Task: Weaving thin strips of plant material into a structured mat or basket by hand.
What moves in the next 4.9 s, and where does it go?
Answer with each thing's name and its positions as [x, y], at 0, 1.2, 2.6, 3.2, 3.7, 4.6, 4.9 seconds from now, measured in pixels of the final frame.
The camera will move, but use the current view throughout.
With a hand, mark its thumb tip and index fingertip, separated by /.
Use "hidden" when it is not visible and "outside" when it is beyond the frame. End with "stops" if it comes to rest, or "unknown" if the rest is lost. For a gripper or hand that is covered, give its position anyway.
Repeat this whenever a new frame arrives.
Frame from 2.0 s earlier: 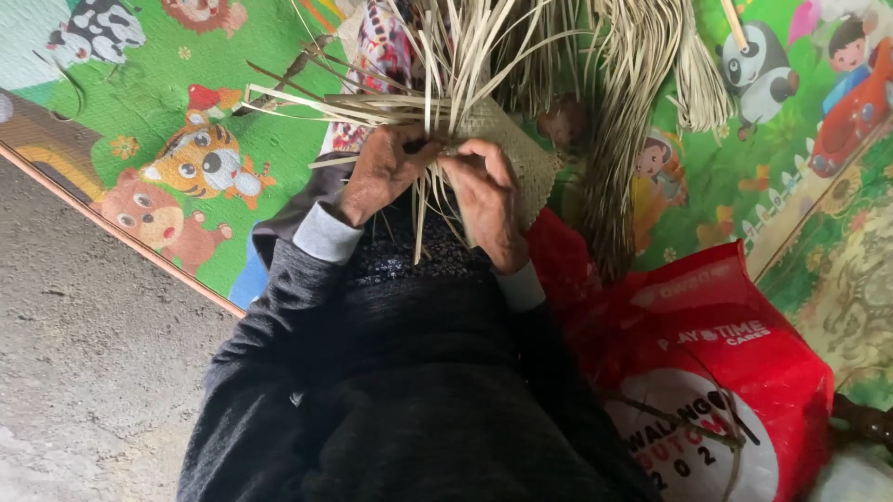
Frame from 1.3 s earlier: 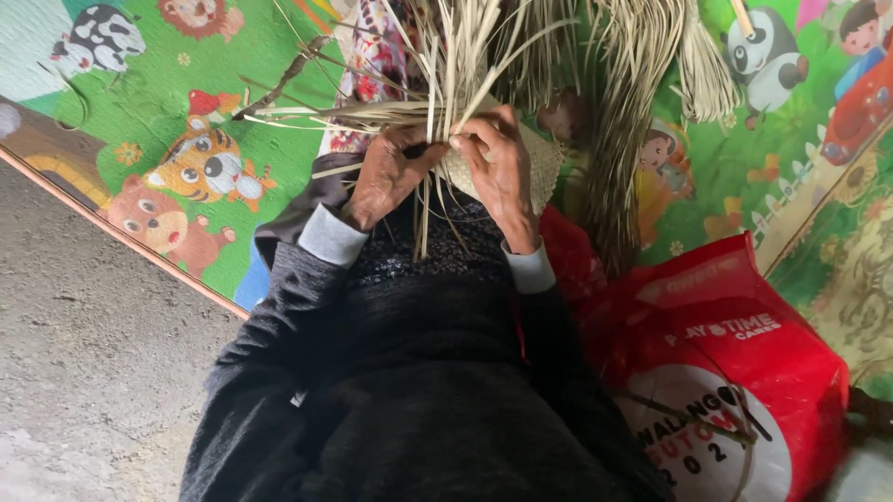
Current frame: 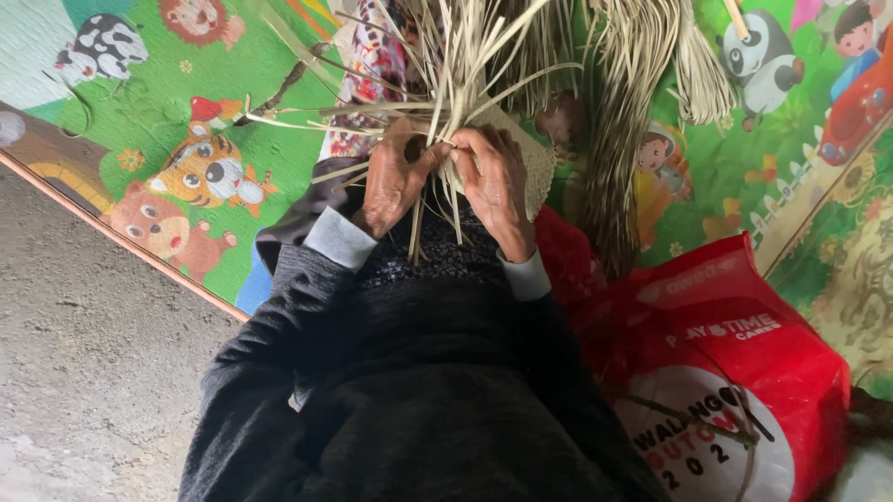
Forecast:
left hand: [454, 147]/[432, 137] [457, 145]/[433, 139] [435, 158]/[422, 150] [391, 137]/[386, 132] [341, 123]/[348, 116] [426, 164]/[421, 161] [434, 160]/[430, 167]
right hand: [452, 151]/[451, 142] [463, 144]/[452, 136] [452, 149]/[446, 148] [446, 158]/[445, 156] [462, 149]/[461, 148] [467, 151]/[455, 145] [469, 174]/[453, 154]

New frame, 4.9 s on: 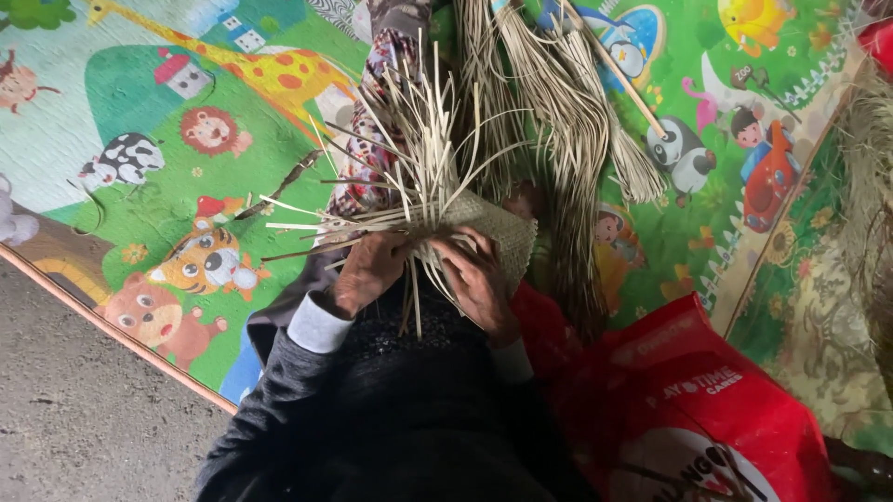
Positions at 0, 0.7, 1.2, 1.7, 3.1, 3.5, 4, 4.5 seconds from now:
left hand: [413, 246]/[410, 251] [430, 253]/[425, 251] [428, 245]/[433, 243] [433, 237]/[423, 227] [427, 245]/[431, 239] [432, 245]/[434, 248] [425, 237]/[431, 241] [434, 240]/[431, 249]
right hand: [444, 257]/[429, 242] [432, 248]/[426, 244] [431, 241]/[431, 238] [430, 244]/[431, 242] [434, 246]/[429, 241] [437, 238]/[434, 233] [434, 260]/[427, 252] [438, 228]/[438, 229]

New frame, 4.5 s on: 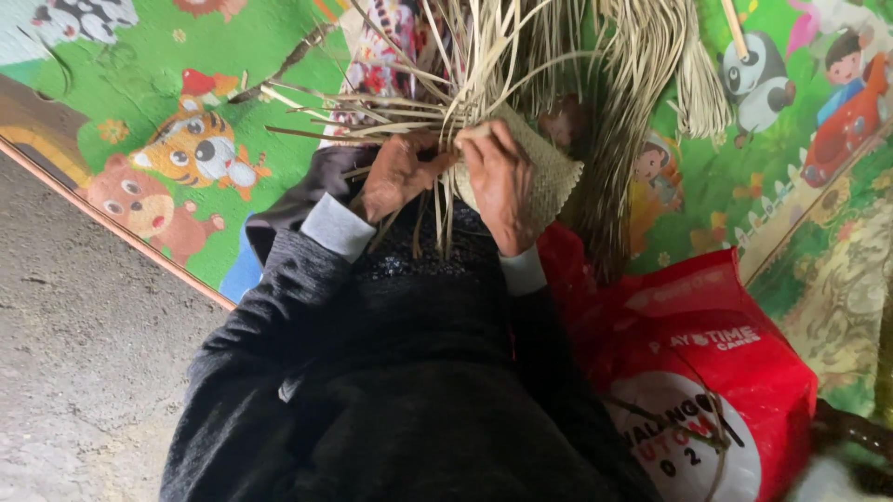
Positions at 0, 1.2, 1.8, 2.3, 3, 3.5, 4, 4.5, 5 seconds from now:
partly woven straw basket with loose strips: [494, 137] [492, 140] [497, 143] [500, 131] [509, 82] outside outside [453, 20] [443, 90]
left hand: [453, 152]/[447, 163] [457, 156]/[457, 148] [465, 164]/[461, 161] [459, 159]/[458, 167] [475, 71]/[476, 78] outside outside [361, 57]/[375, 16] [411, 113]/[399, 129]
right hand: [460, 137]/[459, 139] [466, 145]/[468, 133] [462, 146]/[468, 143] [469, 159]/[464, 154] [475, 155]/[472, 148] [501, 176]/[489, 169] [571, 166]/[541, 178] [541, 139]/[531, 133] [429, 129]/[428, 112]

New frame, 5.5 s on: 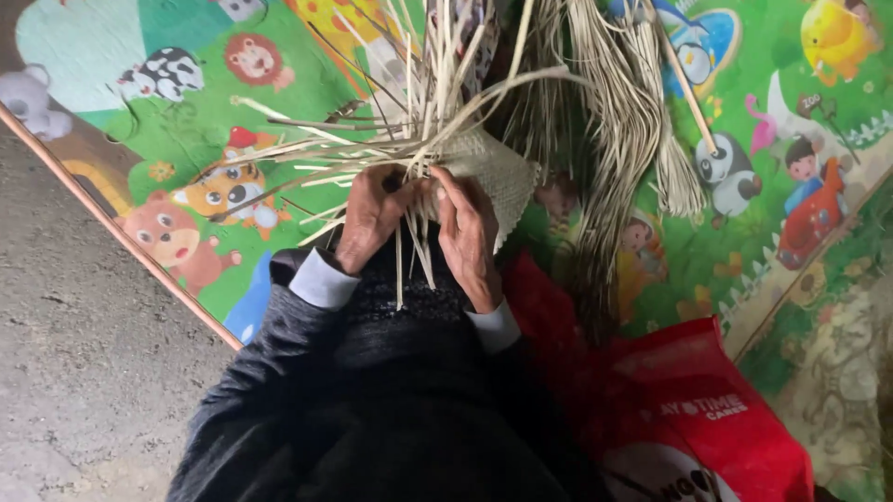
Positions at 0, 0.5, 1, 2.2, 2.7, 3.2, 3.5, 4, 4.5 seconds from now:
left hand: [423, 182]/[411, 187] [416, 190]/[407, 174] [429, 164]/[406, 187] [406, 190]/[410, 192] [408, 177]/[411, 178] [408, 189]/[413, 199] [404, 182]/[416, 191] [417, 181]/[417, 189] [410, 177]/[423, 176]
right hand: [439, 191]/[427, 167] [432, 195]/[424, 180] [456, 180]/[461, 163] [412, 183]/[410, 178] [418, 182]/[410, 182] [417, 179]/[410, 181] [411, 194]/[404, 191] [419, 180]/[425, 158] [420, 177]/[415, 163]

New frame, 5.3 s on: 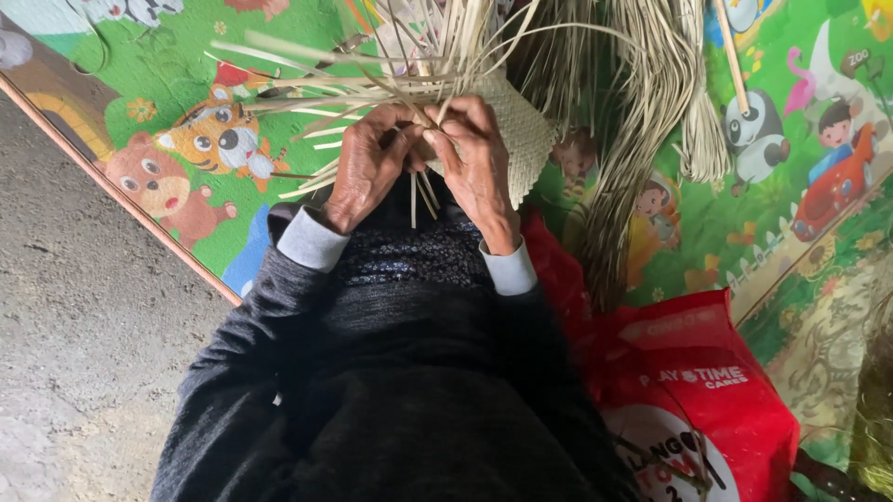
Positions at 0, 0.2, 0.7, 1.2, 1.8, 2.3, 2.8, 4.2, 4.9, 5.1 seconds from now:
partly woven straw basket with loose strips: [469, 112] [469, 111] [482, 113] [482, 119] [482, 112] [479, 110] [472, 103] [457, 98] stops
left hand: [417, 127]/[423, 126] [419, 126]/[423, 124] [427, 141]/[428, 145] [428, 129]/[431, 142] [433, 137]/[440, 139] [437, 131]/[437, 131] [437, 144]/[440, 135] [415, 119]/[409, 145] [429, 127]/[416, 120] [422, 127]/[419, 120]
right hand: [428, 127]/[428, 114] [434, 126]/[432, 123] [439, 127]/[440, 124] [441, 143]/[434, 136] [441, 127]/[443, 122] [451, 154]/[440, 146] [460, 99]/[463, 76] [426, 142]/[418, 142] [433, 135]/[413, 105] [433, 130]/[416, 120]

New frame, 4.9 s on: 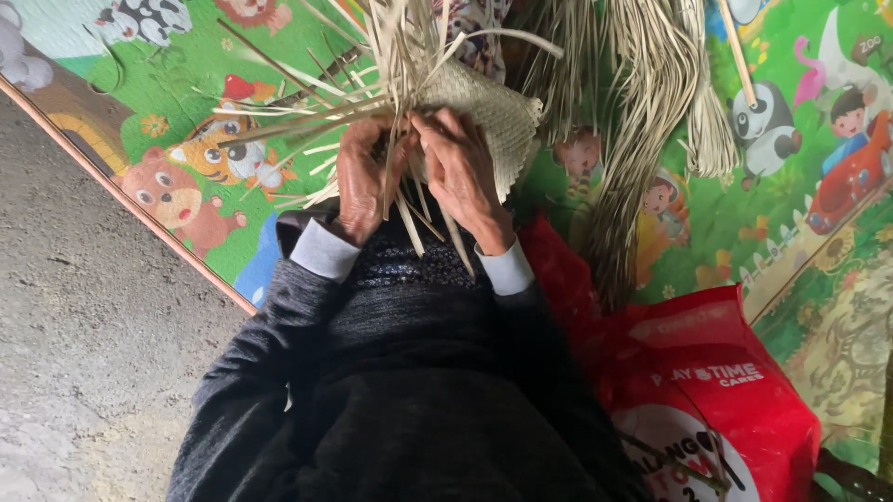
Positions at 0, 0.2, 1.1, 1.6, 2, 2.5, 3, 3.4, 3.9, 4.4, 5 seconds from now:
left hand: [423, 137]/[410, 130] [416, 137]/[412, 130] [416, 131]/[406, 138] [413, 145]/[412, 126] [418, 137]/[405, 108] [421, 119]/[407, 117] [401, 154]/[392, 130] [381, 147]/[383, 155] [402, 142]/[393, 161] [397, 165]/[402, 162] [398, 160]/[392, 141]
right hand: [427, 144]/[406, 117] [427, 140]/[410, 130] [420, 144]/[404, 121] [425, 142]/[414, 135] [426, 153]/[427, 140] [427, 168]/[423, 162] [446, 158]/[422, 130] [422, 150]/[412, 139] [418, 150]/[409, 147] [399, 146]/[412, 147] [403, 146]/[401, 139]

